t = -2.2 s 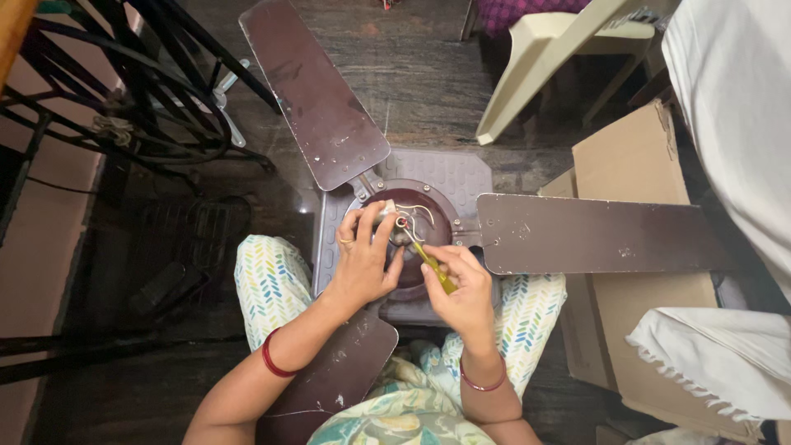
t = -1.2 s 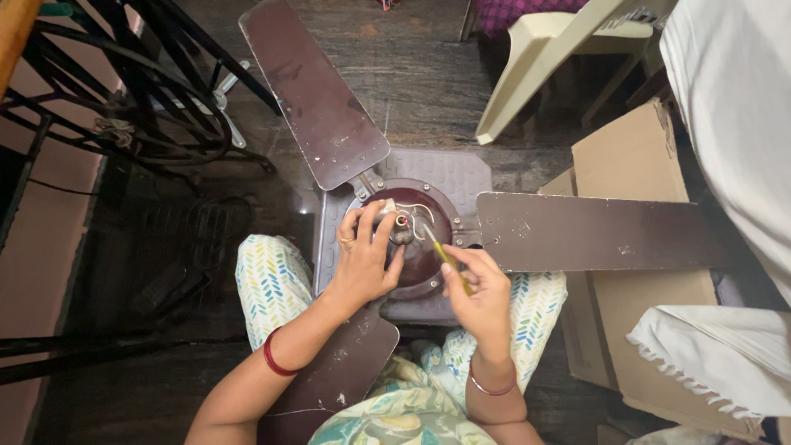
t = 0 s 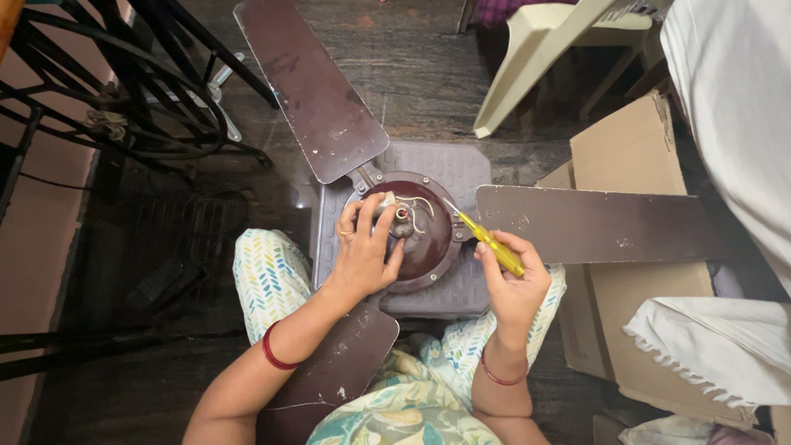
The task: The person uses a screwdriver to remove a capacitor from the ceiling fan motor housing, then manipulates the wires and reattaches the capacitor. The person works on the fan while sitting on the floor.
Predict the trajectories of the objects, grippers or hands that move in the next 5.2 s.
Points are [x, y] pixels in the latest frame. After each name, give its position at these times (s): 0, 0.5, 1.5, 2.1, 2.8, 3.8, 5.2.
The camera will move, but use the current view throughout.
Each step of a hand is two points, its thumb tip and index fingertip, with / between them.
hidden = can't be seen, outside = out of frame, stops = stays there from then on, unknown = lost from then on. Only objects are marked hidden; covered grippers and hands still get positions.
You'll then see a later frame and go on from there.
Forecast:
yellow-handled screwdriver: [484, 237] [503, 263] [432, 295] [427, 293] [422, 283] [418, 278] [412, 280]
left hand: [399, 245]/[395, 208] [399, 251]/[400, 203] [367, 241]/[369, 201] stops
right hand: [483, 247]/[497, 232] [501, 272]/[516, 261] [420, 294]/[434, 282] [415, 290]/[428, 281] [406, 285]/[417, 274] [403, 283]/[407, 271] [399, 291]/[401, 277]

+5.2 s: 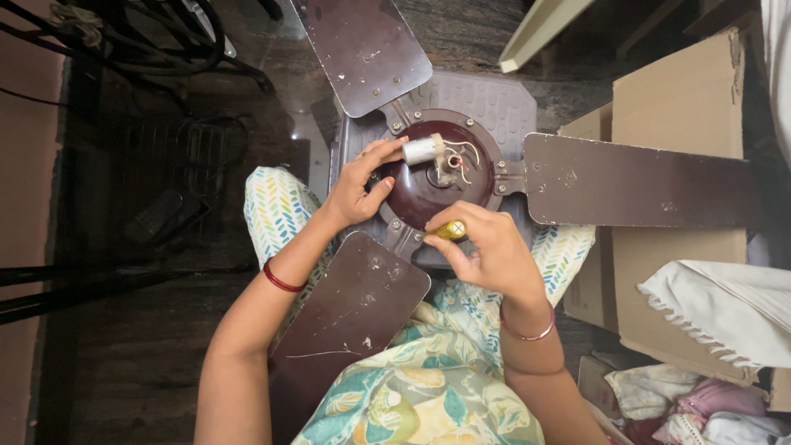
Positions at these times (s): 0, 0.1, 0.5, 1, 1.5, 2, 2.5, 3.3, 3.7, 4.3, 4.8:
yellow-handled screwdriver: [447, 230] [447, 230] [465, 236] [507, 214] [486, 193] [463, 224] [459, 221] stops
white cylindrical capacitor: [423, 150] [423, 150] [423, 150] [423, 150] [411, 170] [420, 187] [419, 187] [419, 187] [424, 191] stops
left hand: [390, 181]/[398, 141] [391, 181]/[399, 141] [392, 181]/[398, 139] [405, 180]/[420, 118] [436, 183]/[434, 145] [436, 198]/[439, 153] [433, 197]/[437, 155] [434, 199]/[438, 153] [411, 200]/[436, 154] stops
right hand: [430, 241]/[436, 226] [430, 241]/[435, 226] [455, 243]/[460, 227] [510, 230]/[524, 224] [484, 204]/[495, 171] [464, 237]/[467, 213] [458, 232]/[464, 209] [457, 231]/[463, 210] [466, 223]/[444, 215] [458, 226]/[446, 215] [459, 225]/[454, 211]

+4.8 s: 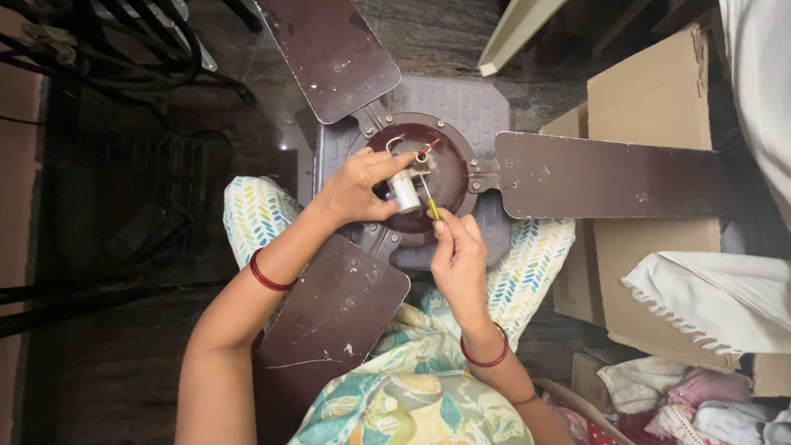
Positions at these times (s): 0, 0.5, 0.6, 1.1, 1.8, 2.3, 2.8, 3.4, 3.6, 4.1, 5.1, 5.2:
yellow-handled screwdriver: [435, 214] [437, 215] [438, 213] [440, 212] [509, 104] [443, 74] [449, 61] [442, 227] [437, 223] [439, 220] [434, 213] [435, 213]
left hand: [395, 200]/[412, 155] [394, 200]/[414, 156] [396, 199]/[415, 154] [394, 200]/[413, 156] [399, 193]/[412, 157] [402, 193]/[412, 154] [408, 190]/[413, 156] stops
right hand: [439, 222]/[434, 208] [438, 225]/[434, 209] [439, 221]/[435, 208] [439, 223]/[442, 204] [492, 122]/[496, 131] [439, 90]/[444, 83] [439, 72]/[449, 72] [442, 239]/[442, 228] [435, 232]/[437, 221] [435, 227]/[441, 217] [431, 224]/[437, 201] [432, 222]/[437, 201]

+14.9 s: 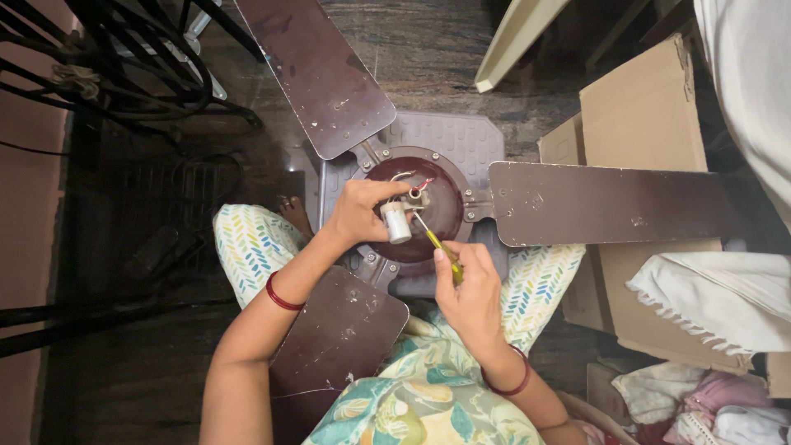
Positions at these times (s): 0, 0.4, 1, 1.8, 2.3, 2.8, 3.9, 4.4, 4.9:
right hand: [440, 253]/[445, 244] [443, 253]/[436, 250] [442, 254]/[428, 254] [431, 250]/[437, 236] [441, 260]/[450, 244] [440, 258]/[447, 242] [437, 260]/[450, 242] [433, 260]/[440, 247] [433, 255]/[439, 247]

